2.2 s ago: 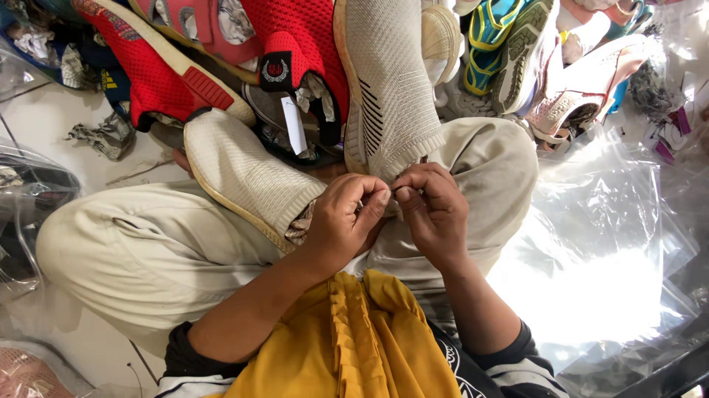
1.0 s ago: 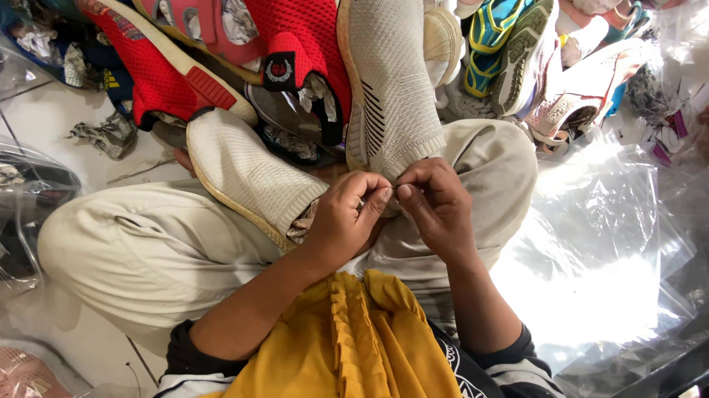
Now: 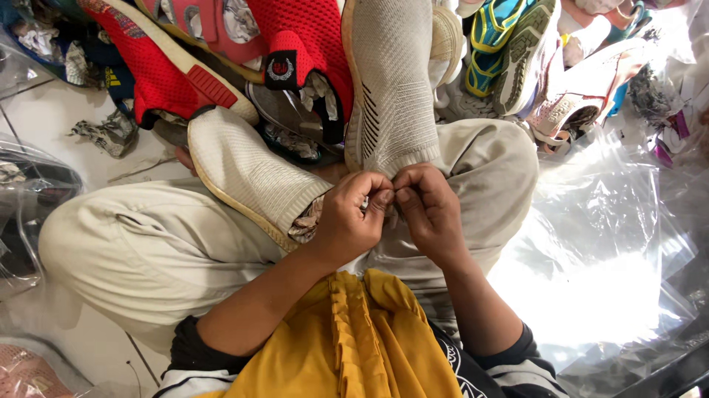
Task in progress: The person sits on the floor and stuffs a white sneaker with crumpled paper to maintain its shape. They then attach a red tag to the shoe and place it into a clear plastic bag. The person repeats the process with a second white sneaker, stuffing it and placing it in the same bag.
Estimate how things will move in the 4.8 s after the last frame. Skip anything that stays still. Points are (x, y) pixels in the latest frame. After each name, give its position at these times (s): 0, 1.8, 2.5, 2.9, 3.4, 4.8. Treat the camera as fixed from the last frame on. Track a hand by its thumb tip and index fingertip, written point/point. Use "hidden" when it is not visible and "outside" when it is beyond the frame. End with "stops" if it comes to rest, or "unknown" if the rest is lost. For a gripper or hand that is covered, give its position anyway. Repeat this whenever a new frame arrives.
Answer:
white knit sneaker: (390, 86) (392, 84) (378, 108) outside outside outside
white knit sneaker: (255, 175) (271, 180) (275, 198) (210, 26) outside outside
clear plastic zip bag: (593, 249) (593, 249) (593, 249) (593, 249) (593, 249) (641, 267)
left hand: (389, 186)/(389, 193) (291, 167)/(263, 150) (260, 220)/(247, 178) (185, 184)/(169, 84) outside (253, 169)/(254, 147)
right hand: (401, 185)/(398, 188) (508, 339)/(532, 308) (423, 141)/(418, 116) (556, 58)/(558, 9) outside (516, 235)/(540, 228)

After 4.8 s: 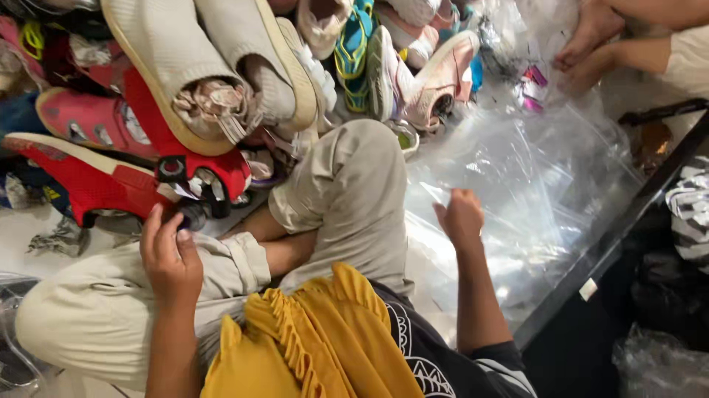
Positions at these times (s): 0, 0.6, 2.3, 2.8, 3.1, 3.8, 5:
clear plastic zip bag: (510, 205) (460, 140) (24, 145) (107, 147) (85, 137) (32, 175) (72, 216)
left hand: (185, 231)/(180, 214) (226, 233)/(230, 218) outside/(30, 185) (151, 194)/(130, 176) (143, 198)/(89, 190) (228, 211)/(178, 182) (167, 238)/(161, 238)
right hand: (435, 207)/(451, 195) (472, 171)/(458, 158) (209, 204)/(209, 211) (233, 160)/(204, 153) (268, 126)/(245, 97) (206, 160)/(187, 134) (274, 175)/(251, 177)

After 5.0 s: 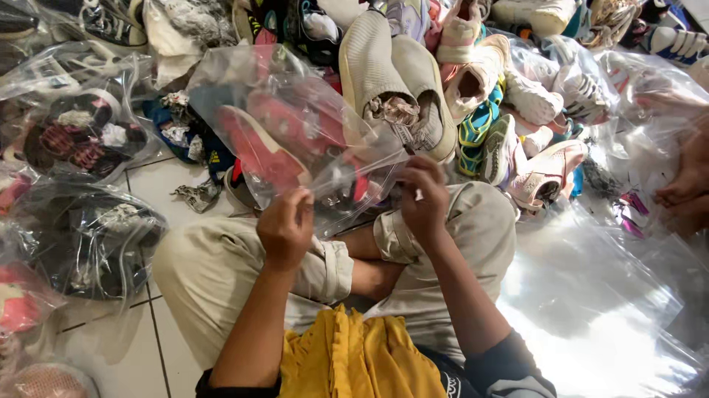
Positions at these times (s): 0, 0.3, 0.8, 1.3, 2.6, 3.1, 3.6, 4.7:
white knit sneaker: (423, 94) (423, 94) (448, 106) (534, 212) (377, 198) (375, 168) (362, 149) (297, 127)
clear plastic zip bag: (297, 133) (295, 137) (300, 137) (298, 135) (381, 173) (376, 167) (356, 175) (320, 169)
left hand: (312, 195)/(309, 194) (303, 187)/(298, 186) (309, 194)/(307, 187) (312, 202)/(312, 187) (418, 295)/(421, 270) (312, 216)/(313, 213) (324, 237)/(296, 215) (271, 222)/(293, 206)
right hand: (411, 179)/(397, 171) (410, 159)/(447, 116) (433, 133)/(470, 119) (570, 250)/(591, 214) (407, 252)/(440, 216) (385, 229)/(412, 210) (370, 209)/(407, 186) (337, 158)/(349, 130)

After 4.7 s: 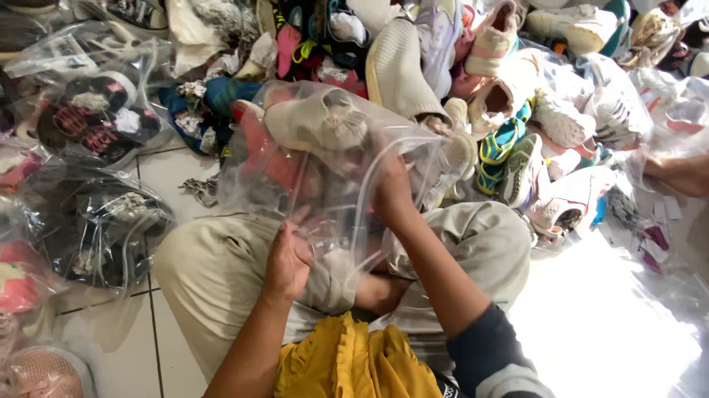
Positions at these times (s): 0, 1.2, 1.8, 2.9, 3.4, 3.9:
white knit sneaker: (317, 124) (314, 131) (311, 129) (304, 125) (275, 112) (265, 120)
white knit sneaker: (403, 77) (403, 77) (525, 185) (253, 187) (239, 172) (234, 178)
clear plastic zip bag: (338, 171) (333, 171) (320, 166) (308, 160) (294, 153) (289, 158)
left hand: (282, 222)/(305, 207) (288, 225)/(307, 207) (288, 222)/(306, 207) (297, 221)/(309, 228) (313, 231)/(315, 214) (311, 227)/(317, 218)
right hand: (356, 161)/(372, 134) (395, 165)/(397, 168) (523, 245)/(548, 227) (336, 229)/(349, 179) (293, 211)/(300, 162) (368, 172)/(375, 155)

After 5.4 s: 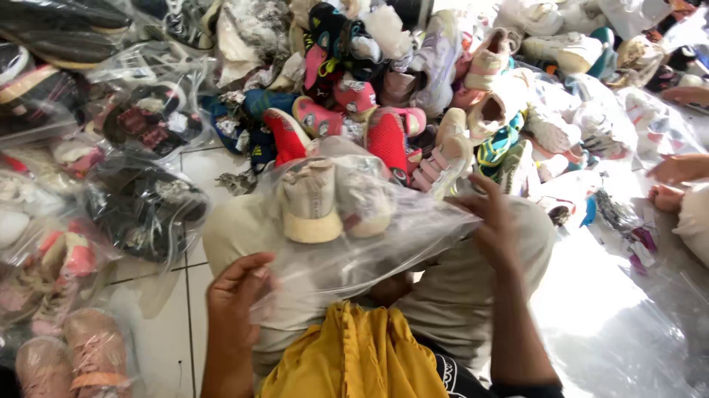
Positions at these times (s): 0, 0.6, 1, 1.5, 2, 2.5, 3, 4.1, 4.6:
white knit sneaker: (363, 193) (372, 234) (388, 235) (340, 256) (298, 284) (336, 247) (371, 166) (379, 200) (375, 190)
white knit sneaker: (309, 197) (327, 225) (335, 236) (292, 251) (254, 266) (297, 227) (319, 167) (335, 213) (336, 209)
clear plastic zip bag: (354, 227) (348, 243) (370, 241) (336, 275) (295, 296) (329, 249) (359, 140) (358, 225) (351, 214)
red knit sneaker: (388, 142) (391, 137) (336, 122) (341, 129) stops
left hand: (266, 272)/(267, 258) (290, 250)/(294, 238) (304, 259)/(303, 240) (253, 266)/(253, 248) (205, 288)/(204, 270) (241, 172)/(239, 155) (268, 105)/(258, 91) (300, 294)/(308, 275) (313, 215)/(291, 208)
right hand: (456, 204)/(464, 180) (413, 171)/(411, 161) (366, 124)/(364, 122) (409, 283)/(398, 250) (382, 332)/(360, 305) (386, 307)/(367, 256) (422, 162)/(419, 156) (441, 261)/(436, 256) (396, 195)/(400, 190)

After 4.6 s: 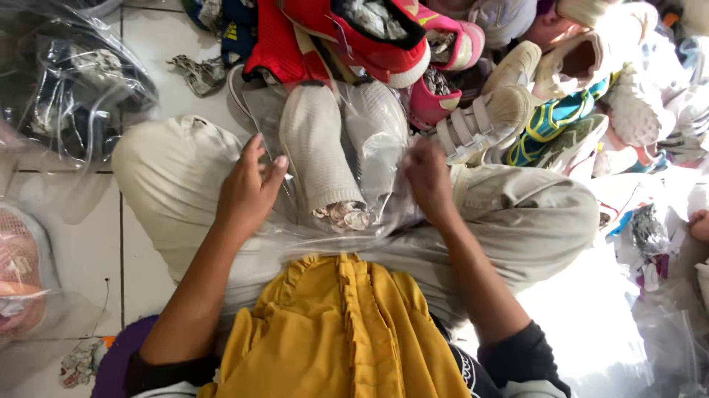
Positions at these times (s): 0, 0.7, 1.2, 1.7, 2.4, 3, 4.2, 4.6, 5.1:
white knit sneaker: (379, 142) (381, 154) (381, 154) (381, 154) (381, 154) (360, 144) (323, 104) (330, 111) (339, 112)
white knit sneaker: (320, 155) (322, 169) (322, 169) (322, 169) (322, 169) (314, 176) (263, 121) (269, 132) (277, 129)
clear plastic zip bag: (338, 166) (344, 178) (344, 178) (344, 178) (344, 178) (334, 186) (312, 150) (317, 145) (319, 138)
red knit sneaker: (360, 33) outside outside outside outside (520, 42) stops
red knit sneaker: (282, 46) (283, 31) (273, 12) outside outside (458, 32) stops
left hand: (284, 160)/(257, 138) (264, 72)/(226, 43) (264, 48)/(245, 39) outside outside (300, 139)/(269, 126) (298, 174)/(284, 138) (356, 237)/(352, 226) (325, 221)/(331, 221)
right hand: (406, 155)/(412, 150) (507, 28)/(577, 7) (490, 47)/(535, 39) (554, 9)/(591, 7) (500, 52)/(559, 16) (354, 149)/(368, 117) (446, 163)/(432, 154) (433, 195)/(429, 185) (431, 180)/(428, 176)

